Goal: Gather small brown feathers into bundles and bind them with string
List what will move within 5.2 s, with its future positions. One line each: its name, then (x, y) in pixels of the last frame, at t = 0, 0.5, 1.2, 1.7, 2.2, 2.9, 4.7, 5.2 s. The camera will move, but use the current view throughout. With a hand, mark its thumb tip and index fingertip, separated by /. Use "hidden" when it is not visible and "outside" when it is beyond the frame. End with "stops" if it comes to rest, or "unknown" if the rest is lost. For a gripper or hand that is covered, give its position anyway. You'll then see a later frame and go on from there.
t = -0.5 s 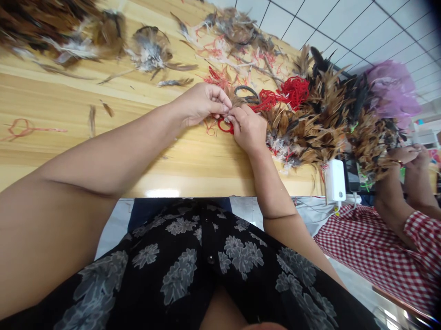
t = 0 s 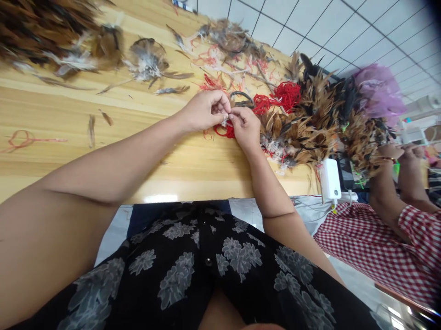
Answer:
left hand: (228, 121)/(226, 113) (230, 121)/(223, 115) (233, 119)/(222, 119) (224, 119)/(221, 117) (223, 117)/(217, 117) (216, 125)/(216, 124) unknown
right hand: (228, 112)/(224, 113) (224, 116)/(217, 117) (218, 112)/(218, 114) (213, 115)/(223, 118) (224, 113)/(229, 117) (255, 100)/(251, 111) unknown

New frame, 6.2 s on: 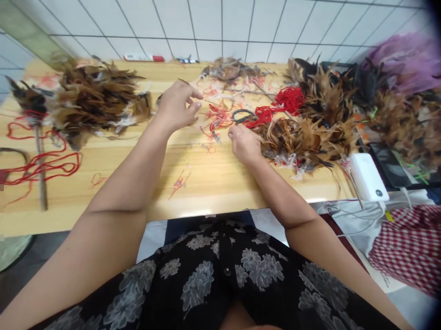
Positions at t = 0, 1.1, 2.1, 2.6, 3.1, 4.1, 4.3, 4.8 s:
clump of grey-brown feather scraps: (229, 70) (229, 70) (229, 70) hidden hidden (209, 94) (211, 95) (217, 97)
left hand: (200, 106)/(205, 103) (205, 80)/(200, 83) (207, 64)/(207, 65) unknown
right hand: (232, 135)/(228, 136) (236, 133)/(232, 128) (231, 143)/(222, 142) (225, 143)/(218, 143) (222, 142)/(215, 142) (230, 145)/(220, 144) (230, 145)/(220, 145) (230, 142)/(224, 144)

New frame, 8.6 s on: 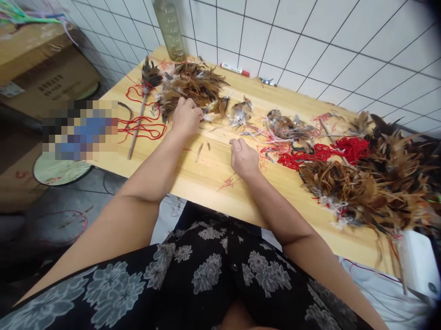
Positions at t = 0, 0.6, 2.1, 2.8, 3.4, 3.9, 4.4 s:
small tuft of brown and white feathers: (240, 113) (240, 113) (240, 113) (231, 121) (241, 120) stops
left hand: (204, 116)/(201, 119) (207, 101)/(203, 101) (224, 115)/(217, 116) (217, 127)/(217, 125) (244, 133)/(234, 130) unknown
right hand: (234, 147)/(229, 145) (239, 145)/(233, 137) (244, 141)/(239, 136) (238, 145)/(233, 144) (239, 135)/(238, 134) (241, 133)/(241, 137) (242, 133)/(241, 138)

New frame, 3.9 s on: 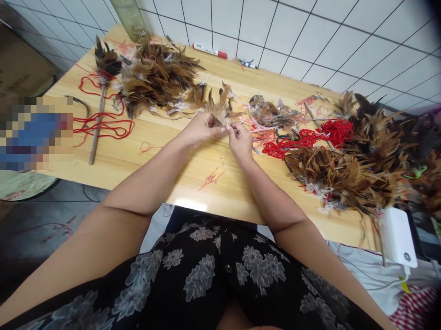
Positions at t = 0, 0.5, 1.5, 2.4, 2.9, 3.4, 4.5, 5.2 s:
small tuft of brown and white feathers: (221, 110) (220, 110) (220, 111) (220, 112) (222, 111) (224, 110) (232, 112) (230, 111)
right hand: (222, 124)/(223, 128) (223, 123)/(224, 128) (217, 126)/(219, 130) (218, 121)/(219, 127) (216, 124)/(222, 134) (215, 124)/(217, 134) (228, 114)/(228, 128) (220, 117)/(223, 130)

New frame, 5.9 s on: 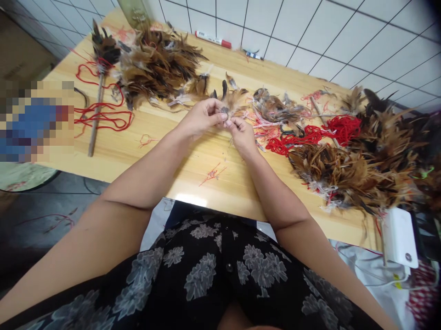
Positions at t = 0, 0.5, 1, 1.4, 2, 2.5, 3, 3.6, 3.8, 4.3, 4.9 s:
left hand: (237, 117)/(221, 116) (233, 121)/(224, 120) (197, 96)/(195, 96) (186, 95)/(178, 99) (228, 113)/(217, 110) (232, 119)/(221, 114) (233, 120)/(221, 118) (197, 107)/(194, 103) (201, 116)/(199, 111) (195, 104)/(190, 101) (229, 118)/(220, 114)
right hand: (217, 114)/(223, 127) (219, 119)/(222, 129) (225, 116)/(230, 128) (227, 112)/(233, 125) (224, 112)/(227, 125) (219, 117)/(227, 130) (214, 118)/(220, 130) (227, 109)/(231, 124) (229, 108)/(233, 124) (227, 110)/(231, 126) (221, 112)/(230, 128)

